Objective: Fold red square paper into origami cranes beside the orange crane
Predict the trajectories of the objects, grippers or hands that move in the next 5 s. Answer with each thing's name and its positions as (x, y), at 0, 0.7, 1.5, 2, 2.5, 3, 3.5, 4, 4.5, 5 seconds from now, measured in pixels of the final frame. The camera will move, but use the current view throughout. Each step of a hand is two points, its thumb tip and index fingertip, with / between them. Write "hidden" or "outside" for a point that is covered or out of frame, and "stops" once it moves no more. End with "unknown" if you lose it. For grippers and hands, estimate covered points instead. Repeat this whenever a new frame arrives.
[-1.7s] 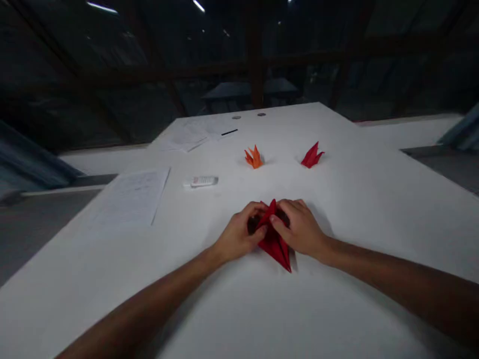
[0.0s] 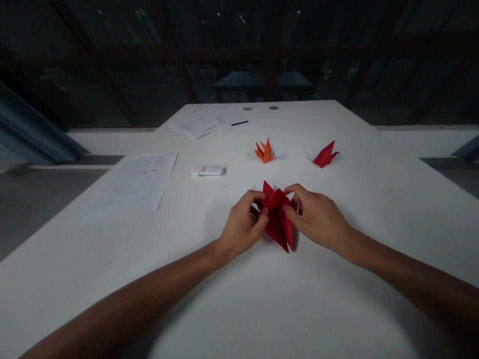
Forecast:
red origami paper: (278, 216) (277, 211) (281, 215) (279, 215) (282, 210) (279, 221) (275, 227) (264, 230) (276, 223) (278, 210)
left hand: (265, 210)/(269, 202) (255, 210)/(267, 199) (269, 218)/(274, 215) (265, 219)/(278, 198) (271, 211)/(270, 196) (275, 219)/(275, 196) (273, 221)/(276, 199) (264, 220)/(270, 198) (271, 223)/(274, 202) (270, 210)/(261, 194)
right hand: (288, 206)/(283, 196) (301, 201)/(289, 201) (296, 214)/(286, 203) (294, 206)/(288, 209) (293, 202)/(294, 193) (287, 235)/(279, 217) (285, 210)/(286, 215) (288, 208)/(283, 198) (284, 218)/(281, 212) (286, 211)/(288, 199)

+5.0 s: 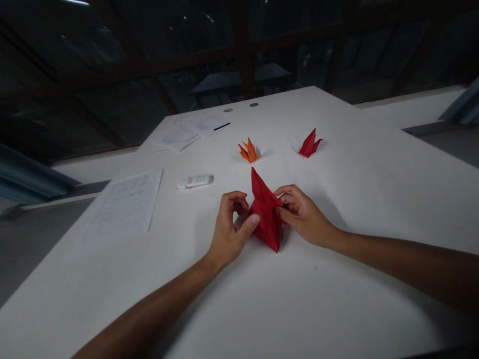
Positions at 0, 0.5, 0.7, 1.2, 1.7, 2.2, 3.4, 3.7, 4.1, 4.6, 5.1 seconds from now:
red origami paper: (266, 211) (266, 212) (266, 215) (265, 210) (269, 214) (271, 223) (262, 226) (263, 212) (268, 206) (270, 226) (271, 201)
left hand: (256, 214)/(246, 198) (260, 218)/(252, 190) (261, 219)/(256, 189) (251, 211)/(253, 190) (252, 212)/(258, 200) (268, 223)/(255, 197) (252, 215)/(251, 221) (241, 206)/(248, 205) (235, 196)/(235, 193) (240, 196)/(238, 188) (234, 222)/(255, 203)
right hand: (274, 210)/(274, 198) (277, 207)/(269, 196) (270, 217)/(273, 207) (280, 208)/(283, 212) (281, 204)/(279, 197) (276, 212)/(281, 215) (272, 215)/(278, 217) (282, 199)/(278, 194) (287, 185)/(278, 184) (288, 206)/(283, 197) (292, 184)/(285, 180)

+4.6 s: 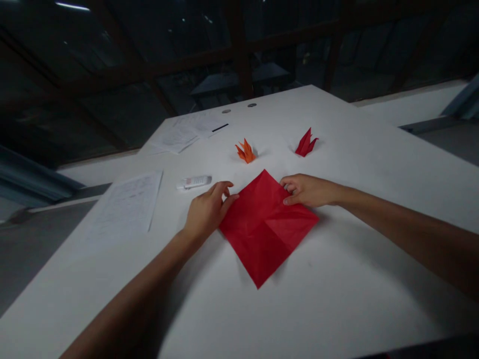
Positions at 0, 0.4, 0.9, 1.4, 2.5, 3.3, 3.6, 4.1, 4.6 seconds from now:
red origami paper: (266, 224) (267, 200) (263, 193) (257, 188) (251, 190) (259, 194) (257, 198) (257, 202) (260, 208)
left hand: (236, 196)/(235, 188) (231, 221)/(251, 202) (232, 214)/(243, 196) (233, 198)/(228, 180) (245, 214)/(244, 200) (266, 215)/(267, 206) (270, 230)/(273, 213) (245, 206)/(247, 195) (249, 211)/(244, 186)
right hand: (283, 204)/(278, 196) (288, 183)/(281, 179) (292, 192)/(278, 179) (282, 185)/(290, 192) (281, 195)/(271, 187) (284, 207)/(271, 189) (279, 219)/(268, 200) (273, 226)/(263, 221) (273, 221)/(260, 207)

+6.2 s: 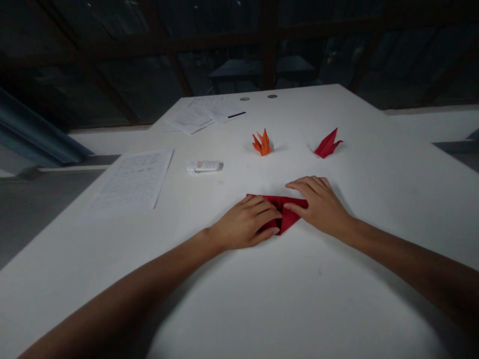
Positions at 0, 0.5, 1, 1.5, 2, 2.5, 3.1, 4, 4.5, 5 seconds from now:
red origami paper: (283, 211) (277, 210) (277, 197) (272, 182) (263, 199) (269, 194) (272, 186) (283, 198) (274, 206) (278, 207)
left hand: (278, 232)/(281, 219) (280, 235)/(278, 222) (264, 209)/(269, 208) (263, 194)/(258, 197) (248, 189)/(250, 182) (255, 198)/(260, 180) (272, 207)/(272, 196) (267, 206)/(260, 186) (277, 215)/(270, 190) (271, 211)/(272, 193)
right hand: (286, 204)/(286, 192) (287, 209)/(284, 206) (301, 203)/(285, 195) (295, 193)/(295, 174) (291, 202)/(282, 182) (293, 206)/(283, 201) (291, 202)/(290, 204) (284, 200)/(281, 204) (282, 207)/(272, 205) (283, 204)/(281, 197)

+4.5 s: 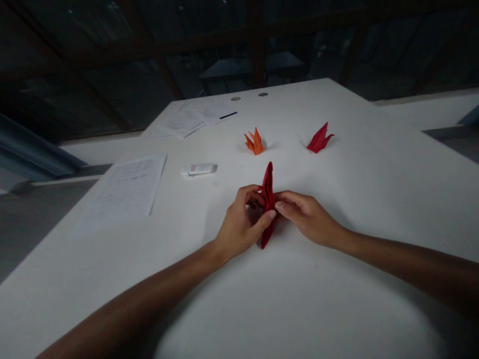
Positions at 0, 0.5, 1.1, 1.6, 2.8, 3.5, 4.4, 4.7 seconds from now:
left hand: (272, 213)/(263, 190) (266, 210)/(266, 192) (271, 217)/(268, 192) (259, 213)/(257, 188) (258, 205)/(259, 186) (253, 193)/(257, 188) (267, 204)/(261, 191) (259, 196)/(256, 185)
right hand: (275, 205)/(266, 204) (277, 202)/(275, 195) (276, 206)/(272, 201) (276, 206)/(276, 196) (288, 197)/(288, 197) (293, 189)/(286, 193) (282, 197)/(278, 190) (285, 195)/(277, 193)

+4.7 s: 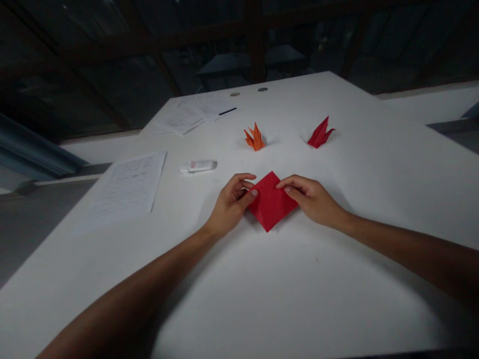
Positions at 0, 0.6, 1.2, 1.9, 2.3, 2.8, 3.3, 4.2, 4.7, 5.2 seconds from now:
red origami paper: (271, 201) (264, 198) (262, 198) (267, 202) (269, 209) (273, 214) (273, 213) (269, 209) stops
left hand: (259, 191)/(256, 180) (252, 186)/(250, 179) (253, 187)/(251, 183) (260, 205)/(261, 186) (266, 211)/(268, 193) (271, 216)/(275, 197) (275, 231)/(275, 206) (262, 212)/(268, 209) (261, 206)/(269, 196) (261, 206)/(264, 188)
right hand: (285, 190)/(277, 188) (289, 208)/(267, 195) (282, 198)/(274, 199) (291, 207)/(276, 199) (279, 207)/(273, 204) (275, 212)/(275, 205) (276, 212)/(275, 203) (272, 230)/(270, 213) (271, 229)/(270, 212) (272, 225)/(268, 219)

